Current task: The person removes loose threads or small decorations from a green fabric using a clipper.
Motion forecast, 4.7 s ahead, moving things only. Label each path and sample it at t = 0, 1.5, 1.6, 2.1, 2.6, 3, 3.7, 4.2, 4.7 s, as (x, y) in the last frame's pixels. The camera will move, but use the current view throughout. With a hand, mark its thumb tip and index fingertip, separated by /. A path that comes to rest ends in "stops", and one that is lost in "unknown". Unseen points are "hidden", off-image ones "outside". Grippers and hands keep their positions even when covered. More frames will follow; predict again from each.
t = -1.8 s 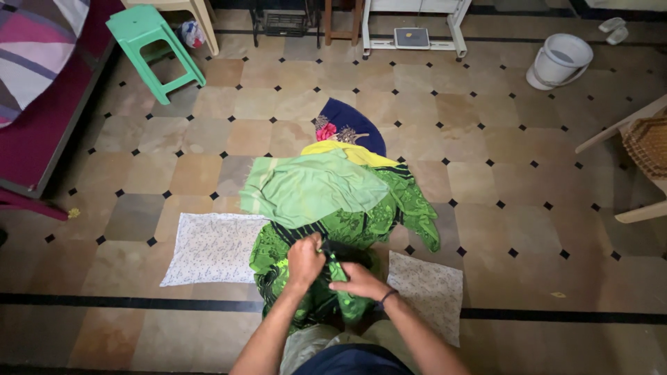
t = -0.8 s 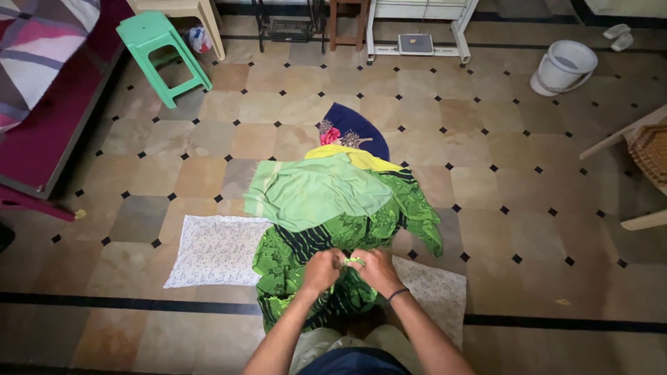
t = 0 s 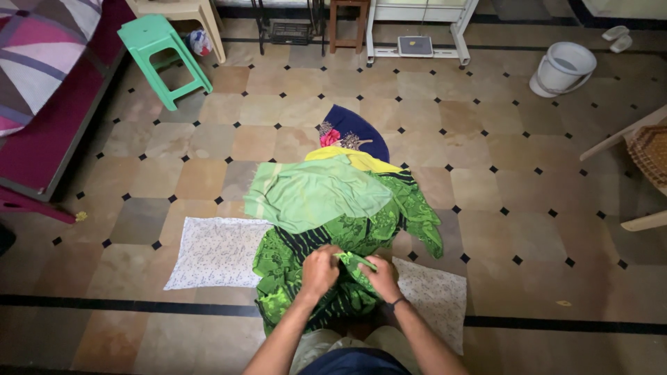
green and black patterned fabric: (336, 292) (330, 293) (330, 293) (337, 298) (335, 302) (334, 291) (342, 283) (332, 295) (341, 233)
left hand: (333, 260)/(340, 252) (332, 251)/(337, 244) (326, 250)/(331, 243) (343, 272)/(345, 241) (334, 277)/(340, 268) (330, 258)/(332, 252) (328, 266)/(331, 239) (336, 275)/(341, 263) (337, 168)/(343, 152)
right hand: (360, 265)/(365, 262) (368, 293)/(370, 288) (372, 289)/(377, 285) (355, 265)/(353, 258) (349, 273)/(344, 268) (349, 273)/(355, 273) (380, 266)/(383, 265) (351, 288)/(356, 276) (421, 155)/(420, 147)

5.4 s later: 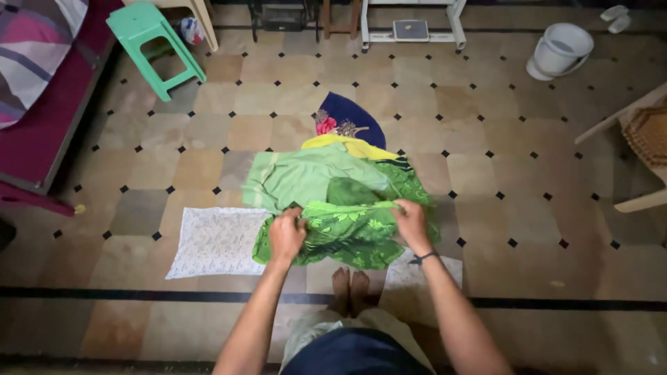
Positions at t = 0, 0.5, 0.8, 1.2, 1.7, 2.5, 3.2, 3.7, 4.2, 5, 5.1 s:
green and black patterned fabric: (342, 229) (344, 265) (341, 273) (341, 264) (331, 255) (338, 265) (338, 262) (331, 265) (330, 271) (342, 266) (341, 267)
left hand: (303, 221)/(302, 210) (347, 251)/(339, 222) (338, 250)/(342, 242) (334, 231)/(338, 224) (304, 216)/(305, 211) (332, 238)/(337, 230) (323, 235)/(325, 227) (352, 246)/(348, 227) (340, 249)/(339, 246) (333, 249)/(331, 243) (342, 251)/(338, 238)
right hand: (391, 208)/(394, 202) (350, 240)/(349, 235) (350, 246)/(352, 242) (360, 247)/(363, 243) (381, 232)/(384, 231) (347, 235)/(348, 232) (379, 245)/(385, 249) (350, 234)/(352, 232) (351, 252)/(358, 251) (362, 241)/(365, 240) (352, 243)/(353, 241)

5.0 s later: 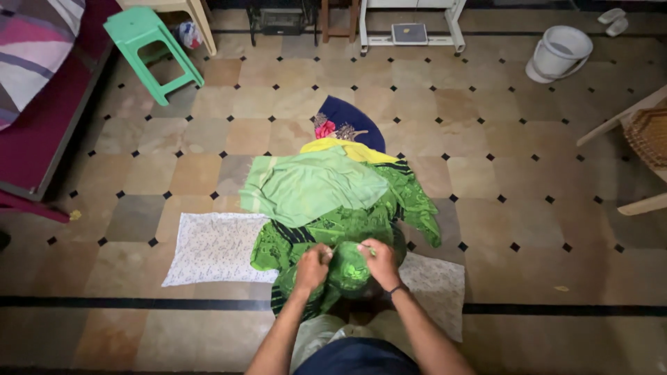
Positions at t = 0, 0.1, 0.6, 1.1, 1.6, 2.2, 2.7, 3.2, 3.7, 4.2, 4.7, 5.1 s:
green and black patterned fabric: (339, 273) (338, 274) (337, 282) (334, 275) (331, 275) (332, 280) (334, 276) (331, 276) (314, 274) (316, 274) (328, 269) (332, 272)
left hand: (330, 256)/(328, 250) (338, 258)/(334, 245) (336, 268)/(342, 265) (330, 259)/(337, 254) (334, 260)/(329, 237) (331, 253)/(337, 243) (329, 247)/(334, 238) (321, 261)/(321, 253) (340, 257)/(343, 248) (343, 253)/(349, 241) (330, 234)/(334, 224) (326, 245)/(326, 227)
right hand: (359, 247)/(362, 246) (349, 250)/(350, 247) (350, 267)/(355, 267) (370, 268)/(371, 264) (358, 245)/(361, 245) (348, 262)/(357, 259) (369, 270)/(373, 266) (373, 242)/(377, 240) (351, 248)/(352, 247) (361, 253)/(363, 247) (384, 260)/(383, 257) (373, 239)/(373, 237)

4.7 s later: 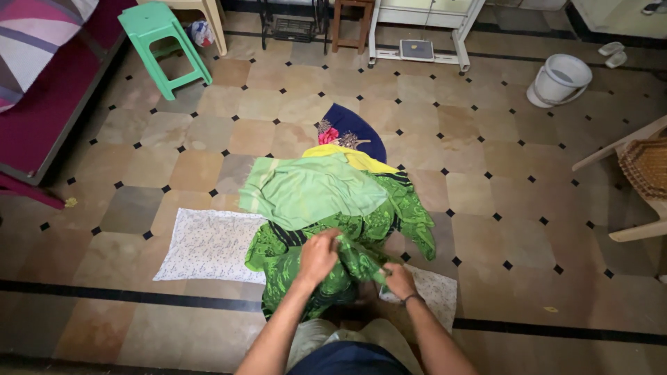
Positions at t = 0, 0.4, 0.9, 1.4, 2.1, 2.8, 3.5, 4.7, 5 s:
left hand: (335, 240)/(340, 231) (330, 252)/(330, 234) (336, 260)/(343, 249) (331, 248)/(339, 237) (342, 260)/(340, 243) (331, 256)/(334, 252) (340, 267)/(337, 252) (335, 261)/(336, 259) (346, 268)/(342, 246)
right hand: (384, 271)/(383, 268) (375, 250)/(376, 247) (352, 255)/(354, 251) (375, 264)/(377, 263) (346, 252)/(351, 253) (372, 268)/(367, 257) (369, 264)/(365, 257) (371, 261)/(369, 262) (363, 256)/(363, 256)

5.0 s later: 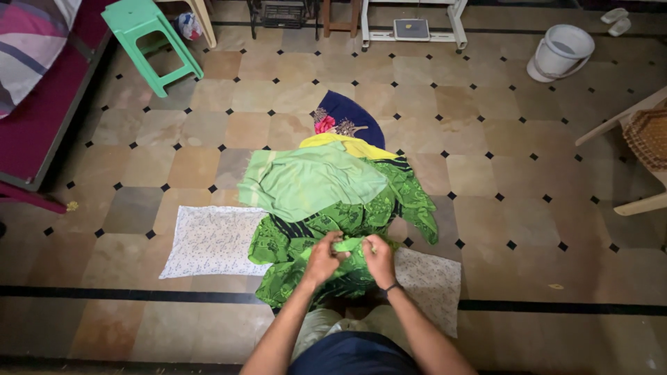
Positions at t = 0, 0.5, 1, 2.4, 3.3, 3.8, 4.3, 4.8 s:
green and black patterned fabric: (336, 273) (337, 275) (333, 272) (332, 276) (334, 256) (337, 266) (336, 260) (332, 256)
left hand: (348, 254)/(342, 233) (334, 249)/(339, 242) (333, 238)/(332, 232) (337, 255)/(341, 243) (332, 222)/(315, 196) (340, 237)/(345, 232) (332, 228)/(335, 220) (304, 219)/(301, 210)
right hand: (364, 241)/(364, 241) (350, 250)/(353, 250) (360, 281)/(369, 274) (354, 260)/(357, 256) (386, 234)/(387, 233) (346, 238)/(353, 235) (363, 275)/(379, 268) (382, 255)/(387, 254)

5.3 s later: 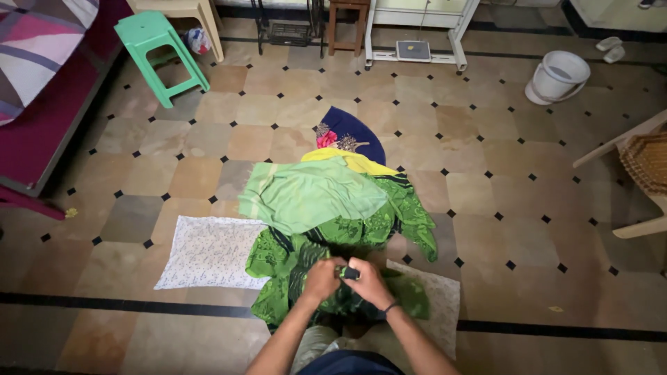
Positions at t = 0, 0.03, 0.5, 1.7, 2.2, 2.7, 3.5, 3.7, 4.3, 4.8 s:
left hand: (336, 275)/(343, 259) (336, 275)/(342, 263) (329, 265)/(332, 259) (322, 260)/(321, 254) (328, 271)/(322, 251) (328, 261)/(334, 255) (343, 272)/(342, 252) (341, 268)/(344, 261) (322, 253)/(323, 251) (340, 258)/(340, 245)
right hand: (344, 277)/(354, 272) (342, 277)/(354, 273) (358, 276)/(359, 271) (376, 284)/(377, 281) (370, 264)/(370, 255) (357, 266)/(357, 260) (356, 264)/(354, 257) (345, 263)/(346, 260) (363, 265)/(369, 262) (360, 260)/(359, 257)

